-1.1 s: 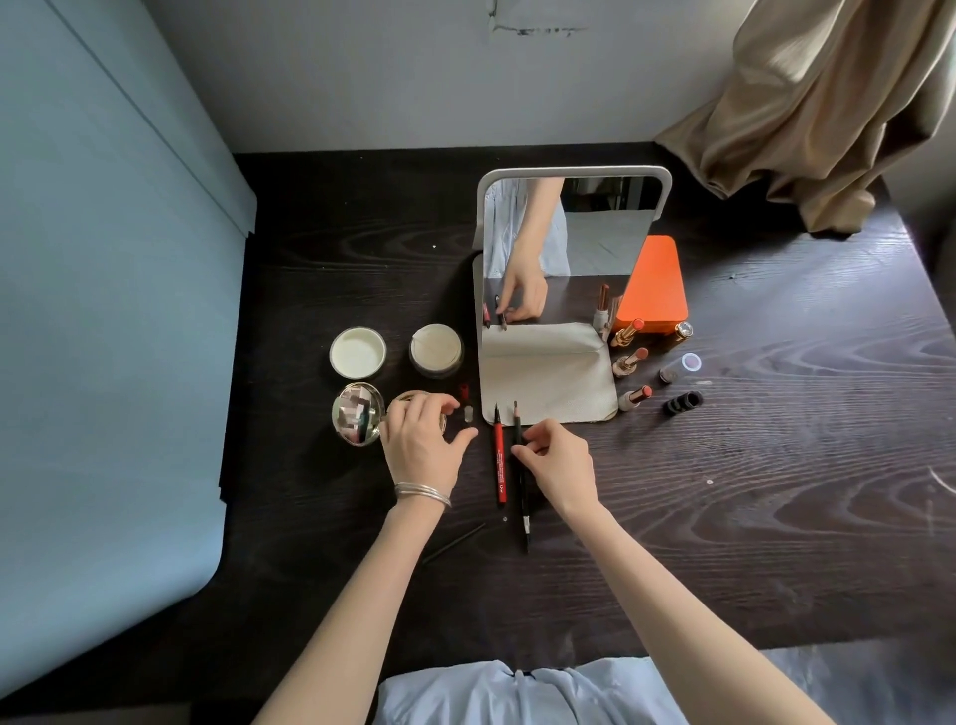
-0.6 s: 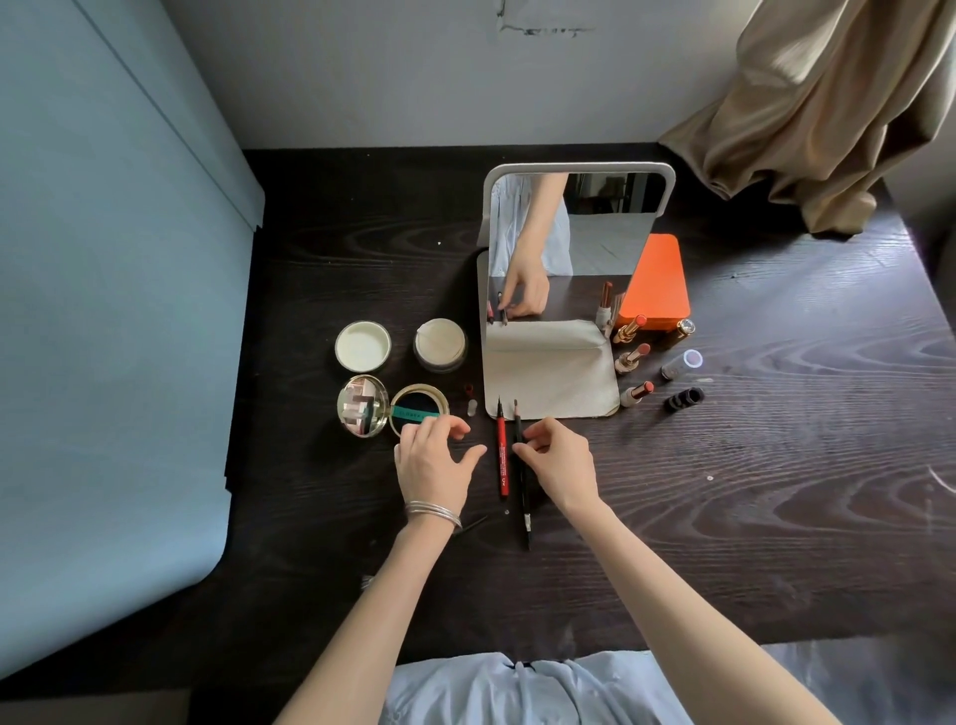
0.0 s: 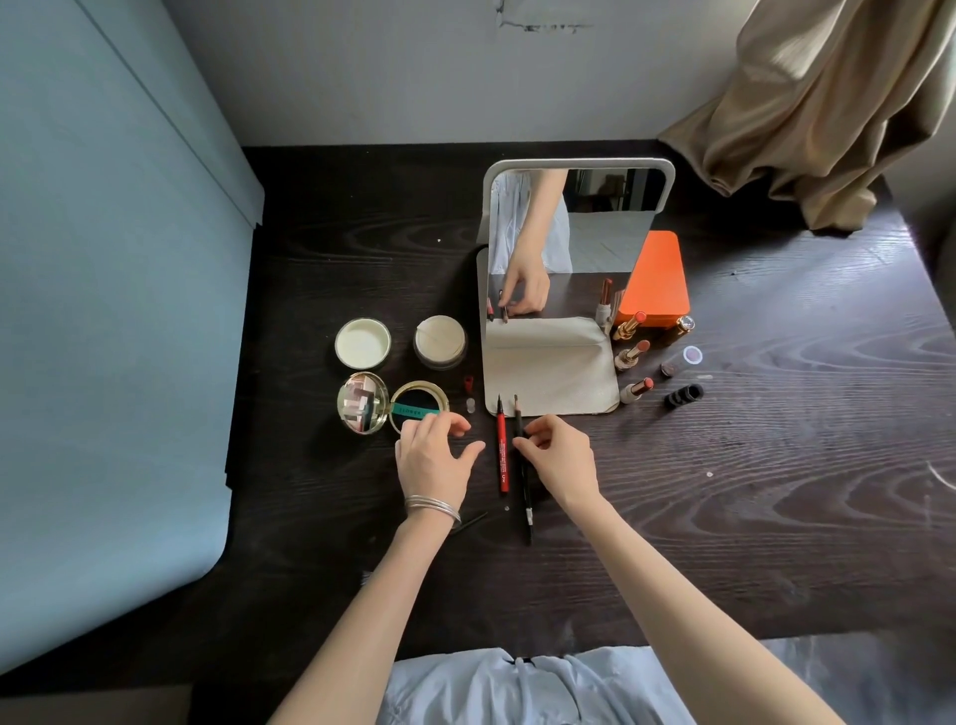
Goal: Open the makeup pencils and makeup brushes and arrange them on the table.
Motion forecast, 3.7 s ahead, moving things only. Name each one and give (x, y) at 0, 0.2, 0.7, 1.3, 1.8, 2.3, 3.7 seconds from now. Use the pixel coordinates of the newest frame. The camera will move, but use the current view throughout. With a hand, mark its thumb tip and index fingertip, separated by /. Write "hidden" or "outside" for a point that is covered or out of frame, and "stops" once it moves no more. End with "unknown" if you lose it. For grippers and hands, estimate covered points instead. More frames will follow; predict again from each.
thin black makeup brush with gold ferrule: (460, 526) (460, 526) (460, 526) (406, 590) (506, 536) (567, 493) (550, 464)
left hand: (480, 442)/(465, 428) (479, 441)/(464, 427) (431, 504)/(422, 496) (430, 540)/(429, 526) (482, 492)/(478, 477) (552, 453)/(526, 414) (533, 463)/(544, 451)
right hand: (516, 436)/(526, 429) (515, 436)/(527, 428) (464, 510)/(460, 503) (459, 525)/(456, 516) (532, 523)/(533, 518) (559, 508)/(565, 500) (567, 464)/(557, 467)

